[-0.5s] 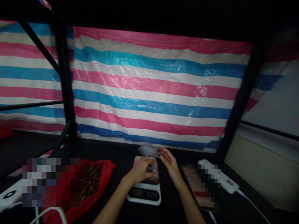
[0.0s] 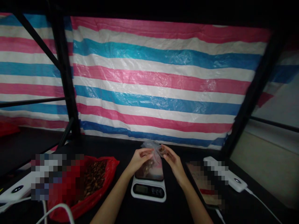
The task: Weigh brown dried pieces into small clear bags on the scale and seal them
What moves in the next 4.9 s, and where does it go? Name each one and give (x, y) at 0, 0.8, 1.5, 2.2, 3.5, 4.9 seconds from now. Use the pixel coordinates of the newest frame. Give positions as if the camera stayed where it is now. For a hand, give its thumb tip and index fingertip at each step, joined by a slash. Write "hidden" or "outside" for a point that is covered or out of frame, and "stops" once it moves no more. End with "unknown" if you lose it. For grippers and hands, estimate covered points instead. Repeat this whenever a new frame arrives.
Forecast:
small clear zip bag: (149, 163) (157, 166) (152, 159) (152, 161) (152, 164) (147, 166)
left hand: (153, 155)/(154, 151) (162, 176)/(161, 159) (155, 157)/(157, 150) (156, 160)/(157, 152) (155, 169)/(155, 157) (143, 150)/(145, 151)
right hand: (164, 155)/(162, 146) (163, 154)/(162, 146) (166, 153)/(166, 147) (165, 154)/(166, 145) (171, 151)/(171, 146) (167, 151)/(169, 148)

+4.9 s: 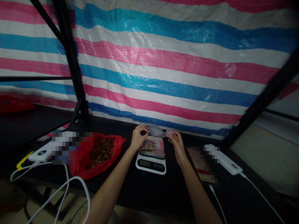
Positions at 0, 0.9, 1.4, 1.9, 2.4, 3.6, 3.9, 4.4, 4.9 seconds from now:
small clear plastic cup: (170, 133) (172, 142) hidden hidden hidden hidden hidden hidden hidden
small clear zip bag: (151, 146) (155, 146) (154, 142) (155, 144) (155, 142) (156, 148) stops
left hand: (148, 133)/(150, 133) (159, 151)/(159, 141) (158, 145)/(158, 134) (157, 137)/(155, 137) (155, 133)/(155, 135) (157, 137)/(158, 139) (155, 138)/(157, 139) (157, 137)/(157, 137) (158, 137)/(159, 139)
right hand: (171, 135)/(172, 133) (170, 145)/(171, 138) (159, 141)/(159, 143) (163, 139)/(163, 140) (164, 139)/(164, 135) (162, 141)/(160, 141) (160, 142)/(160, 142) (163, 139)/(161, 139) (162, 139)/(161, 139)

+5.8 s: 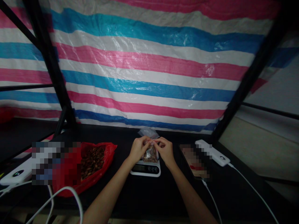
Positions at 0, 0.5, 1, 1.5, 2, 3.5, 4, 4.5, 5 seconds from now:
small clear zip bag: (150, 151) (149, 149) (129, 137) (123, 138) (115, 137) (121, 139) stops
small clear zip bag: hidden hidden hidden hidden (146, 131) (144, 145) (146, 147) (146, 142) (146, 131)
left hand: (152, 142)/(152, 143) (147, 139)/(150, 140) (121, 132)/(124, 130) (119, 135)/(119, 129) (125, 134)/(130, 133) (143, 135)/(144, 137) (146, 137)/(145, 140) (146, 139)/(145, 141) (143, 137)/(140, 131)
right hand: (154, 142)/(153, 143) (153, 140)/(152, 142) (160, 138)/(157, 136) (152, 134)/(145, 131) (150, 131)/(150, 133) (145, 137)/(143, 136) (149, 137)/(148, 139) (151, 136)/(148, 136) (152, 134)/(150, 134)

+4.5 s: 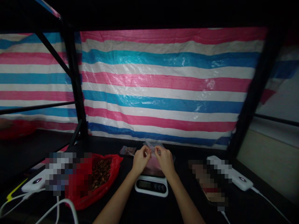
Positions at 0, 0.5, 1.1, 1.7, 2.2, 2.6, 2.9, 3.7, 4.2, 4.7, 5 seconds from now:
small clear zip bag: (152, 156) (152, 143) (150, 145) (148, 149) (151, 157) (151, 157) (151, 157) (149, 158) stops
left hand: (152, 152)/(151, 154) (149, 150)/(146, 144) (141, 151)/(144, 146) (147, 150)/(148, 146) (154, 160)/(154, 144) (155, 161)/(154, 145) (154, 161)/(154, 144) (151, 156)/(150, 144) (152, 157)/(150, 145) (152, 158)/(152, 146) (153, 158)/(152, 148)
right hand: (156, 149)/(154, 150) (158, 147)/(156, 147) (155, 148)/(154, 149) (152, 151)/(151, 150) (152, 151)/(149, 149) (153, 149)/(150, 148) (154, 149)/(151, 146) (149, 152)/(147, 152) (149, 151)/(149, 152) (148, 152)/(147, 156) (150, 149)/(149, 152)

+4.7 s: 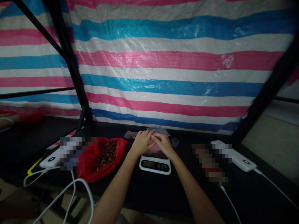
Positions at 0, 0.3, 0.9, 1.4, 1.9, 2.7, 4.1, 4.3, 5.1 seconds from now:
red plastic bag of brown dried pieces: (101, 159) (101, 159) (101, 159) (101, 159) (105, 156) (110, 157) hidden (108, 157) (104, 159)
small clear plastic cup: (175, 142) (175, 142) (174, 139) (170, 142) (152, 133) (112, 150) (114, 149) (112, 149) (132, 134)
small clear zip bag: (153, 143) (153, 143) (157, 145) (152, 147) (143, 150) stops
left hand: (156, 142)/(155, 131) (157, 142)/(155, 132) (160, 148)/(160, 136) (154, 138)/(153, 129) (98, 150)/(85, 140) (96, 154)/(98, 150) unknown
right hand: (151, 136)/(151, 140) (154, 134)/(153, 136) (173, 139)/(175, 135) (174, 146)/(170, 139) (151, 134)/(150, 126) (118, 148)/(112, 146) (117, 154)/(110, 146) (115, 154)/(110, 147) (133, 138)/(135, 128)

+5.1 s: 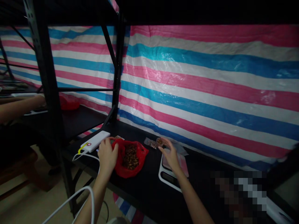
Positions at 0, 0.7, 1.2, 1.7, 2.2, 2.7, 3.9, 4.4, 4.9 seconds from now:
small clear plastic cup: (161, 142) (197, 154) (191, 154) (190, 151) (189, 152) (190, 151) (194, 152) (141, 150) (139, 157)
small clear zip bag: (179, 163) (180, 161) (180, 159) (182, 152) (182, 153) (182, 154) (173, 159) stops
left hand: (116, 143)/(115, 139) (184, 170)/(184, 155) (181, 165)/(182, 151) (186, 158)/(183, 141) (188, 160)/(185, 144) (189, 160)/(187, 146) (172, 149)/(175, 145) (108, 177)/(106, 174) (126, 166)/(119, 158)
right hand: (159, 147)/(161, 138) (195, 155)/(197, 149) (188, 156)/(188, 148) (191, 157)/(192, 147) (189, 156)/(189, 149) (191, 155)/(191, 149) (193, 156)/(198, 154) (143, 154)/(138, 147) (145, 158)/(137, 153)

